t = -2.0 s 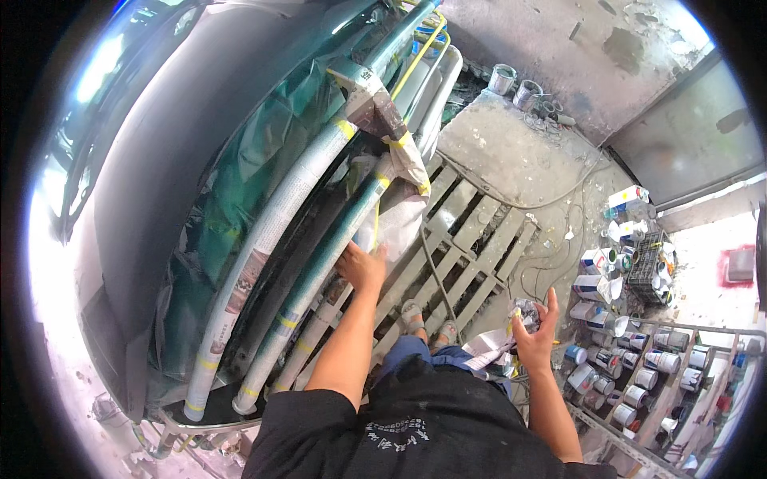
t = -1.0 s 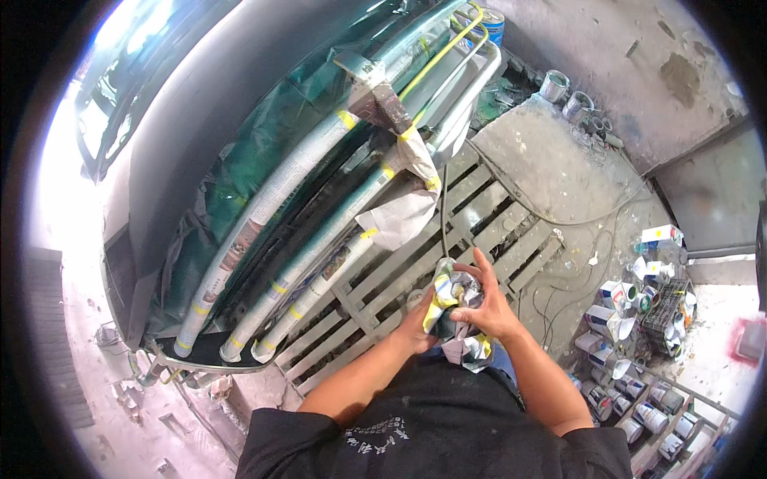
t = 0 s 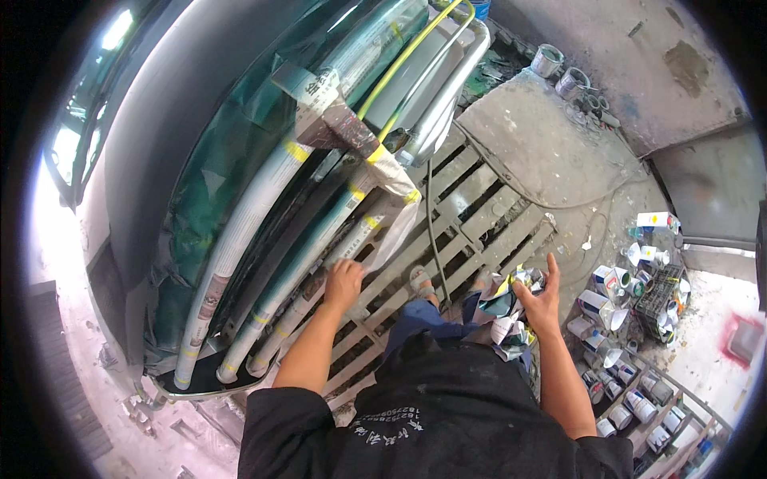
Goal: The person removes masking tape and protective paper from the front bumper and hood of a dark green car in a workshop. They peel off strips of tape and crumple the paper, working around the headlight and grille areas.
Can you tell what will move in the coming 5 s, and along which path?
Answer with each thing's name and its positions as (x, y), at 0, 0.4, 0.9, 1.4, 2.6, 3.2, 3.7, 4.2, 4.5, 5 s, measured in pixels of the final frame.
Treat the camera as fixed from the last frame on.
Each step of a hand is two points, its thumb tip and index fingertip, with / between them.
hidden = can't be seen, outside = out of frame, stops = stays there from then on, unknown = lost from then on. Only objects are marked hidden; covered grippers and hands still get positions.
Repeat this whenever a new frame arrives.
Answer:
crumpled wad of masking paper and tape: (508, 311) (532, 278) (554, 281) (548, 269) (526, 286) (530, 304) stops
large pale newspaper sheet: (391, 234) (420, 241) (407, 256) (427, 253) (482, 271) (491, 272) (494, 263) stops
left hand: (362, 272)/(358, 269) (435, 290)/(433, 286) (366, 241)/(363, 245) (422, 274)/(420, 274) (442, 238)/(431, 235) (438, 197)/(419, 174) (409, 193)/(395, 189) (398, 189)/(380, 183) (410, 197)/(398, 194) (450, 227)/(441, 228)
right hand: (516, 285)/(550, 255) (535, 253)/(554, 220) (555, 252)/(569, 221) (548, 244)/(562, 213) (510, 270)/(510, 257) (520, 282)/(521, 274) stops

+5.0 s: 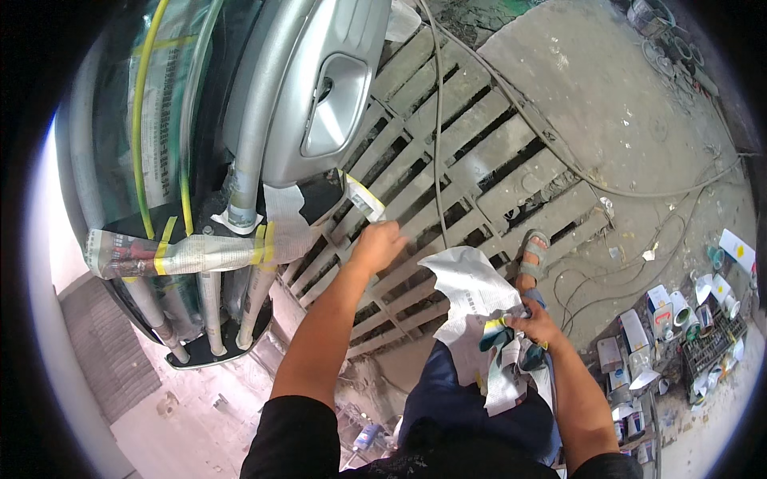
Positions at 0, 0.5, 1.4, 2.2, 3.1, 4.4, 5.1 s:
crumpled wad of masking paper and tape: (509, 353) (506, 356) (510, 352) (427, 362) (410, 377) (363, 409) (371, 421)
narrow paper strip with yellow tape: (364, 199) (363, 183) (386, 166) hidden hidden hidden hidden
left hand: (406, 237)/(391, 239) (365, 182)/(348, 200) (367, 159)/(370, 161) (443, 329)/(455, 323) (380, 359)/(386, 349) (337, 390)/(349, 369) (365, 401)/(381, 381)
right hand: (508, 321)/(520, 302) (503, 325)/(517, 303) (503, 332)/(515, 311) (426, 344)/(442, 296) (304, 250)/(286, 212) (385, 396)/(392, 344) (360, 434)/(362, 356)

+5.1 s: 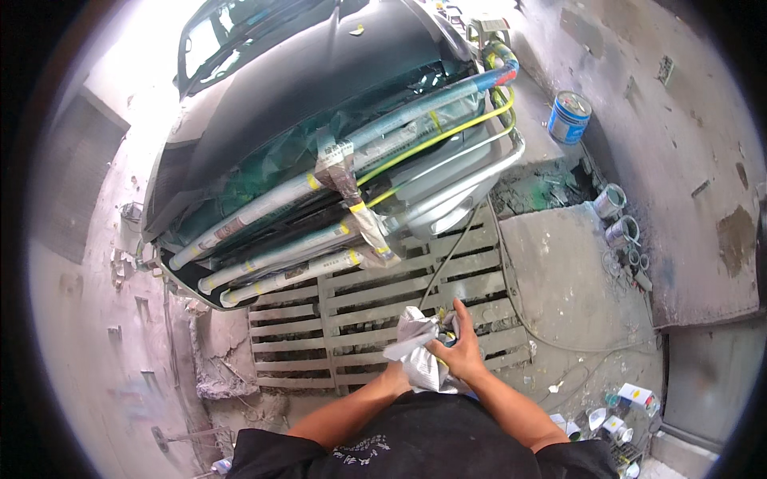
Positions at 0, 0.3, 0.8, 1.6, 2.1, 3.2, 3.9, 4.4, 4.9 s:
crumpled wad of masking paper and tape: (423, 350) (427, 341) (415, 340) (527, 350) (551, 321) (559, 268) (467, 320) (433, 368) (342, 404)
small yellow tape scrap: (357, 30) (357, 30) (357, 30) (357, 30) (356, 30) (429, 103) hidden hidden hidden
left hand: (420, 341)/(432, 333) (401, 342)/(419, 332) (323, 330)/(335, 325) (314, 64)/(314, 60) (352, 39)/(349, 42) (423, 120)/(422, 117) (449, 307)/(448, 279) (430, 362)/(428, 339) (326, 421)/(336, 409)
right hand: (428, 345)/(458, 300) (433, 332)/(458, 288) (416, 331)/(421, 287) (538, 342)/(562, 333) (558, 313)/(575, 308) (562, 256)/(578, 235) (460, 322)/(447, 268) (426, 367)/(382, 329) (422, 316)/(421, 300)

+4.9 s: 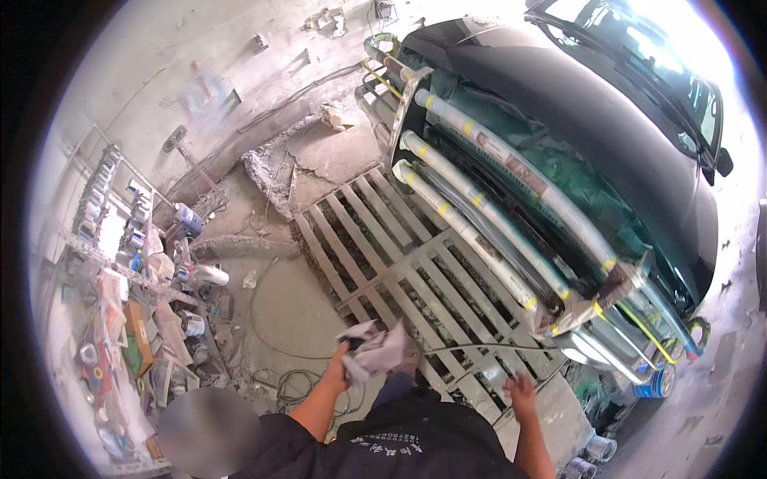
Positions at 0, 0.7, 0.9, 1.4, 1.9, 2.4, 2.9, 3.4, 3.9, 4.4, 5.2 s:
dark-printed newspaper wrap with yellow tape: (616, 287) (616, 287) (616, 287) (616, 287) (614, 282) (611, 285) (618, 289) (634, 296) (673, 329) (680, 386) (630, 423)
left hand: (347, 344)/(363, 345) (339, 196)/(337, 194) (422, 284)/(420, 285) (555, 311)/(554, 298) (570, 308)/(567, 299) (569, 286)/(570, 293) (570, 302)/(569, 301) (606, 345)/(610, 326) (632, 384)/(635, 370) (612, 420)/(616, 413) (633, 250)/(630, 245)
right hand: (509, 386)/(517, 374) (486, 426)/(495, 423) (478, 442)/(484, 442) (478, 459)/(481, 458) (497, 464)/(499, 463) (511, 453)/(513, 452) (518, 452)/(522, 452) (525, 436)/(528, 435) (551, 428)/(554, 424) (632, 395)/(642, 391) (586, 425)/(592, 422)

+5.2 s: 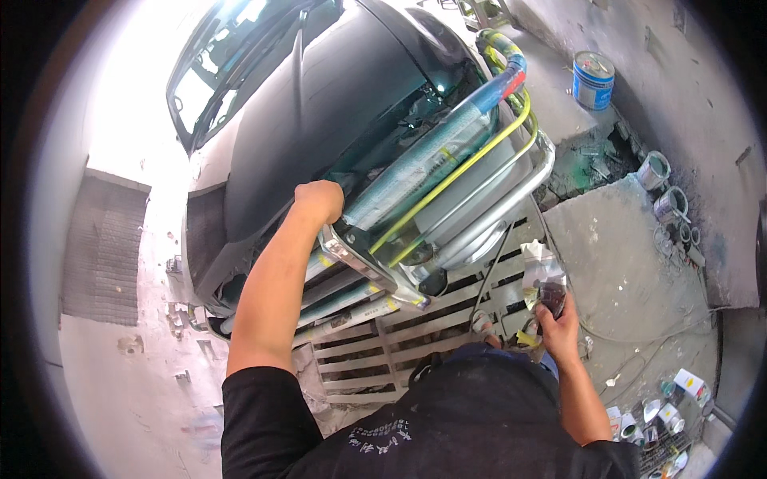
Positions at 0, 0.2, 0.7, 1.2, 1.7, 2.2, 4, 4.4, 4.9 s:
dark-printed newspaper wrap with yellow tape: (545, 283) (560, 281) (563, 278) (557, 278) (451, 335) (467, 305) (508, 331) (506, 332) (537, 334)
small bluish newspaper scrap: hidden hidden (309, 222) (318, 265) (418, 339) (473, 336) hidden hidden hidden
pale newspaper wrap with yellow tape bands: (411, 298) (411, 298) (411, 298) (411, 298) (411, 298) (411, 298) (434, 293) (453, 284) (522, 326)
left hand: (325, 213)/(325, 209) (321, 210)/(322, 209) (290, 192)/(294, 193) (304, 247)/(293, 244) (397, 316)/(397, 309) (454, 327)/(464, 323) (427, 304)/(421, 300) (453, 300)/(456, 307) (505, 328)/(501, 324)
right hand: (542, 306)/(547, 290) (553, 303)/(558, 288) (557, 298)/(561, 284) (554, 300)/(557, 284) (469, 350)/(471, 297) (473, 314)/(478, 276) (522, 334)/(525, 308) (518, 334)/(521, 309) (543, 337)/(549, 313)

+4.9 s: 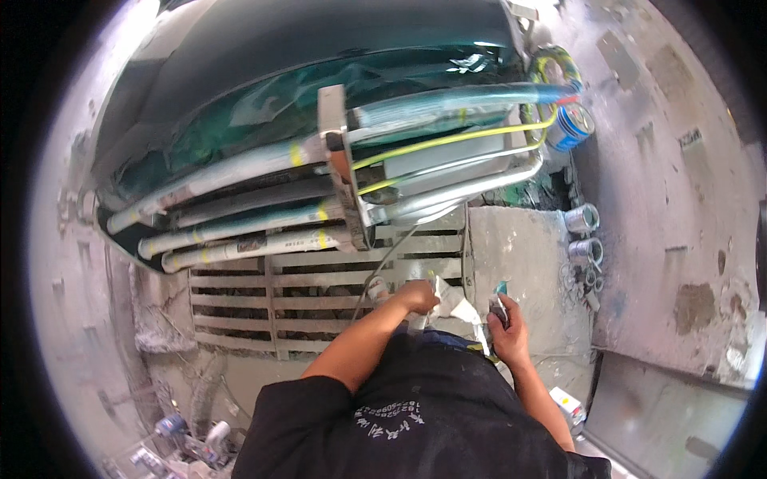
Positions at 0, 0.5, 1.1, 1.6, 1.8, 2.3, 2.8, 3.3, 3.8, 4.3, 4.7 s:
dark-printed newspaper wrap with yellow tape: (499, 311) (495, 288) (506, 283) (529, 275) (548, 271) (557, 248) (553, 240) (559, 253) (557, 255) (558, 251) (551, 248)
pale newspaper wrap with yellow tape bands: (448, 303) (473, 311) hidden hidden hidden hidden hidden hidden hidden hidden hidden
silver-painted masking paper scrap: hidden (375, 212) (375, 212) (382, 205) (386, 223) (492, 259) hidden hidden hidden hidden hidden
silver-painted tape strip: hidden hidden hidden hidden hidden (407, 205) (407, 205) (407, 205) (421, 208) (433, 202) (537, 192)
left hand: (433, 300)/(426, 295) (475, 279)/(487, 287) (424, 249)/(413, 224) (371, 223)/(371, 216) (383, 234)/(374, 228) (478, 262)/(473, 264) (484, 248)/(484, 245) (401, 220)/(397, 222) (406, 225)/(406, 229) (412, 207)/(411, 208) (523, 217)/(522, 220)
right hand: (491, 316)/(500, 296) (485, 296)/(508, 267) (495, 298)/(515, 264) (519, 287)/(535, 261) (539, 282)/(551, 257) (549, 260)/(553, 238) (542, 246)/(547, 236) (549, 260)/(553, 252) (547, 259)/(551, 251) (548, 258)/(550, 250) (543, 254)/(546, 244)

